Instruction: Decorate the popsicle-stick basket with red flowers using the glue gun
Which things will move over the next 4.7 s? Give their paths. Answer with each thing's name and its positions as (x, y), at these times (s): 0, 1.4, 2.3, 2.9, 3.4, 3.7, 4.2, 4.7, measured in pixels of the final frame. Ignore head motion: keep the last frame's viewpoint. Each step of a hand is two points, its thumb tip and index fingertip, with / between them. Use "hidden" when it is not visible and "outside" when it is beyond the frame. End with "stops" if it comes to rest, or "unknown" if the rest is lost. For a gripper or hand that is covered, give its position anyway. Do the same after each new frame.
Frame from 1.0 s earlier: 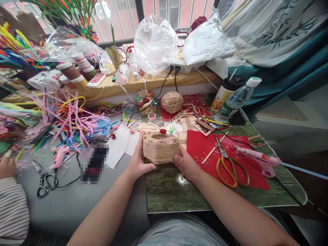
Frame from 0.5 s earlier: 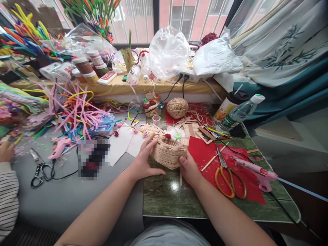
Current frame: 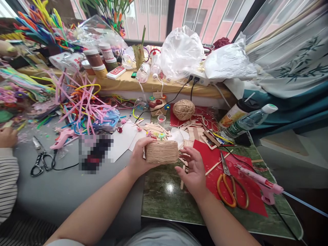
popsicle-stick basket: (162, 152) (168, 149) (165, 148) (159, 144) (173, 151) (169, 154) (162, 149) (167, 155)
small green flower: hidden hidden hidden (192, 151) (194, 152) (195, 153) (197, 155) (189, 170)
left hand: (163, 163)/(153, 140) (159, 162)/(164, 146) (166, 161)/(161, 143) (149, 139)/(157, 136) (163, 166)/(165, 142) (167, 175)/(162, 143) (165, 162)/(156, 141) (168, 170)/(163, 145)
right hand: (177, 166)/(186, 149) (179, 157)/(185, 149) (185, 151)/(185, 152) (194, 148)/(194, 143) (190, 153)/(187, 146) (184, 154)/(181, 148) (190, 151)/(189, 145) (182, 165)/(180, 157)

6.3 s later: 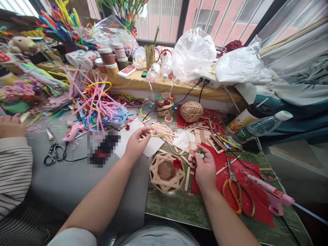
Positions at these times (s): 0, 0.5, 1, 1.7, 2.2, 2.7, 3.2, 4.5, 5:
popsicle-stick basket: (167, 172) (168, 174) (167, 180) (169, 180) (164, 155) (167, 158) (171, 162) stops
small green flower: (201, 155) (187, 165) (186, 170) (189, 169) (196, 150) (206, 155) hidden hidden hidden
left hand: (151, 135)/(151, 131) (160, 160)/(164, 160) (149, 135)/(153, 131) (171, 167)/(175, 159) (163, 143)/(163, 140) unknown
right hand: (196, 152)/(198, 146) (177, 168)/(177, 157) (176, 171)/(174, 162) (175, 171)/(175, 162) (200, 152)/(195, 142) (197, 154)/(202, 144) (179, 173)/(186, 147) (174, 185)/(185, 147) (174, 185)/(183, 147)

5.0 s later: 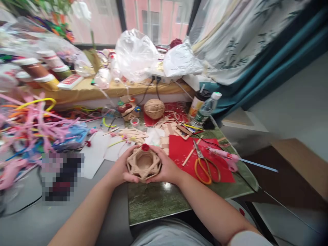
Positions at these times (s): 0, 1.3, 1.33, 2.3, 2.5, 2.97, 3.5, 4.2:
left hand: (140, 181)/(142, 146) (130, 157)/(138, 151) (129, 155)/(137, 151) (125, 152)/(123, 146) (122, 151)/(124, 149) (121, 149)/(123, 149) (109, 142)/(112, 141) (110, 142)/(110, 140)
right hand: (149, 186)/(151, 146) (144, 183)/(146, 151) stops

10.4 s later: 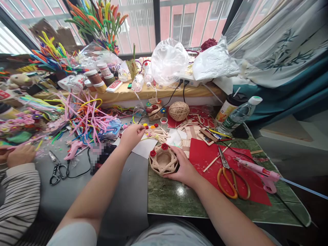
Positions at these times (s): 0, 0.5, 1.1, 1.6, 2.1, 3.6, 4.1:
popsicle-stick basket: (163, 161) (163, 160) (163, 160) (169, 165) (169, 168) (166, 160) (166, 160)
red flower: (156, 125) (156, 125) (165, 141) (171, 149) (176, 158) stops
red flower: (147, 127) hidden hidden hidden hidden (163, 153) (164, 169)
left hand: (145, 131)/(145, 131) (152, 127)/(147, 126) (165, 142)/(162, 140) (175, 160)/(177, 159) (174, 159)/(177, 159) (162, 152)/(160, 147) (160, 174)/(164, 169)
right hand: (164, 178)/(170, 147) (165, 178)/(170, 147) (165, 177)/(171, 146) (165, 177)/(173, 145) (176, 162)/(178, 146) (185, 152)/(182, 151) (181, 157)/(178, 154)

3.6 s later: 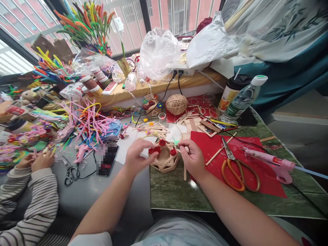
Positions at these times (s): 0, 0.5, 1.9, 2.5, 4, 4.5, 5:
pink glue gun: (274, 163) (274, 163) (274, 163) (274, 163) (262, 160) (243, 161) (168, 163)
red flower: (151, 151) (151, 151) (151, 151) (151, 152) (146, 145) stops
red flower: (157, 150) (160, 164) (155, 165) (155, 165) (191, 154) (191, 154) hidden
left hand: (155, 149)/(153, 144) (158, 170)/(160, 165) (157, 174)/(152, 142) (151, 159)/(151, 146) (142, 147)/(146, 144) (140, 145)/(145, 145) (140, 146)/(144, 148)
right hand: (181, 146)/(178, 145) (177, 152)/(173, 149) (159, 170)/(154, 168) (161, 168)/(154, 164) (256, 167)/(264, 168) (222, 172)/(221, 161) (158, 170)/(154, 160)

